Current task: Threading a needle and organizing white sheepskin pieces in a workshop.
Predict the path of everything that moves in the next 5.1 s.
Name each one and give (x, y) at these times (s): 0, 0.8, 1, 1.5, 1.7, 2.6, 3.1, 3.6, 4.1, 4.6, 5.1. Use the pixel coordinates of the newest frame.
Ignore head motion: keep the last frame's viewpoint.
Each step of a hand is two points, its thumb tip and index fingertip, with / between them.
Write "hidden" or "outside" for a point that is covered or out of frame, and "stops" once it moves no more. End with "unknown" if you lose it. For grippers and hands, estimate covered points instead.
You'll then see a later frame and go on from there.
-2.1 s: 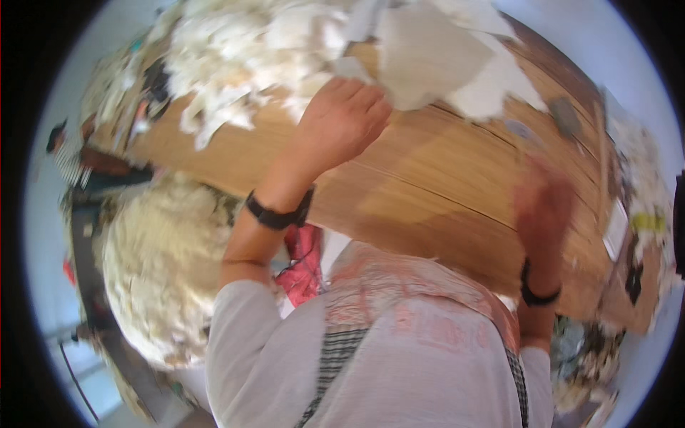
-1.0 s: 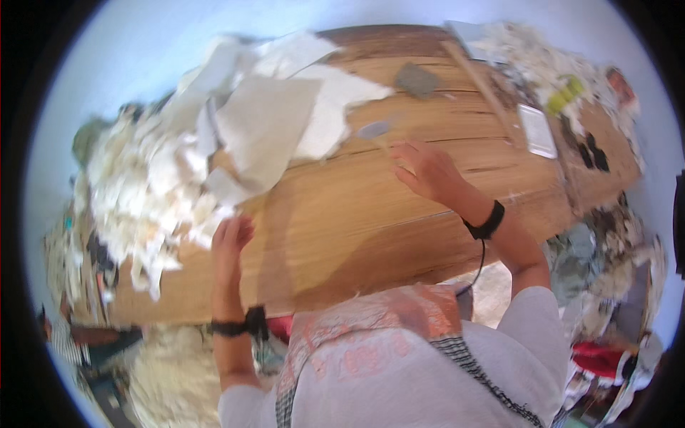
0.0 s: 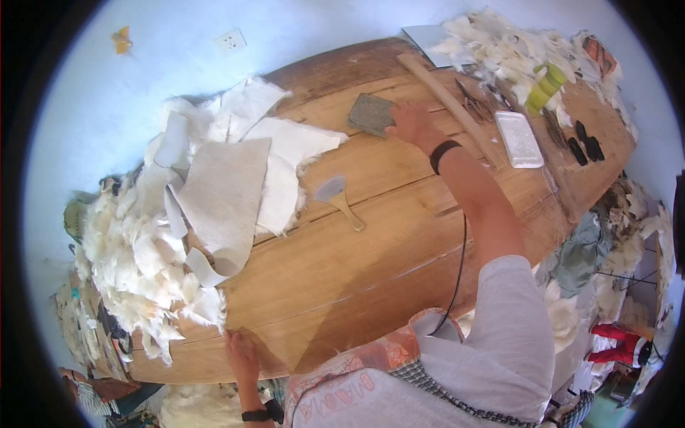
left hand: (250, 346)/(237, 335) (318, 288)/(332, 275) (326, 285)/(351, 269) (332, 303)/(347, 284) (339, 305)/(351, 279) (238, 277)/(245, 261) (175, 281)/(180, 267) (148, 350)/(174, 370) (199, 327)/(227, 358) (253, 335)/(249, 322) (239, 325)/(225, 310)
right hand: (394, 125)/(397, 113) (262, 148)/(260, 134) (217, 239)/(207, 226) (205, 268)/(207, 262) (215, 270)/(212, 258) (246, 302)/(245, 286) (254, 376)/(242, 359) (265, 384)/(249, 368) (278, 377)/(260, 363) (334, 278)/(322, 263) (470, 155)/(471, 146)

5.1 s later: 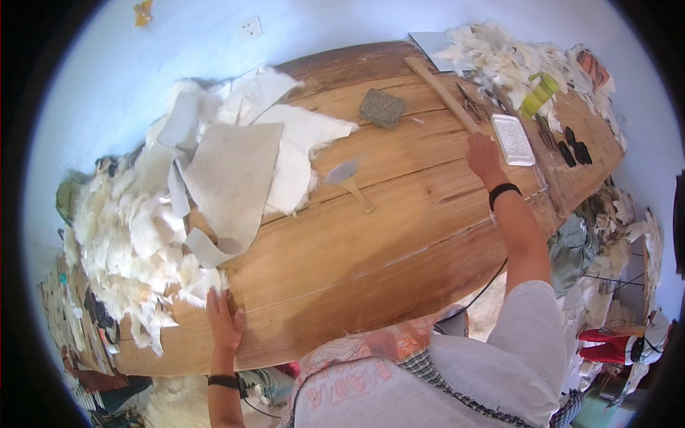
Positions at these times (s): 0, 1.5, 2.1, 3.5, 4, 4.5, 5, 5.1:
fan-shaped scraper knife with brass-coloured handle: (349, 182) (359, 176) (419, 154) (438, 144) stops
fluffy white sheepskin scrap: hidden hidden hidden hidden (162, 178) (155, 221) (141, 268) (163, 252)
left hand: (240, 310)/(225, 293) (242, 307)/(226, 292) (241, 306)/(225, 291) (198, 198)/(198, 176) (179, 161)/(174, 169) (161, 234)/(146, 230) (134, 273)/(128, 263) (148, 273)/(142, 266)
right hand: (471, 152)/(473, 145) (372, 192)/(377, 185) (434, 177)/(437, 174) (429, 223)/(432, 212) (434, 222)/(434, 212) stops

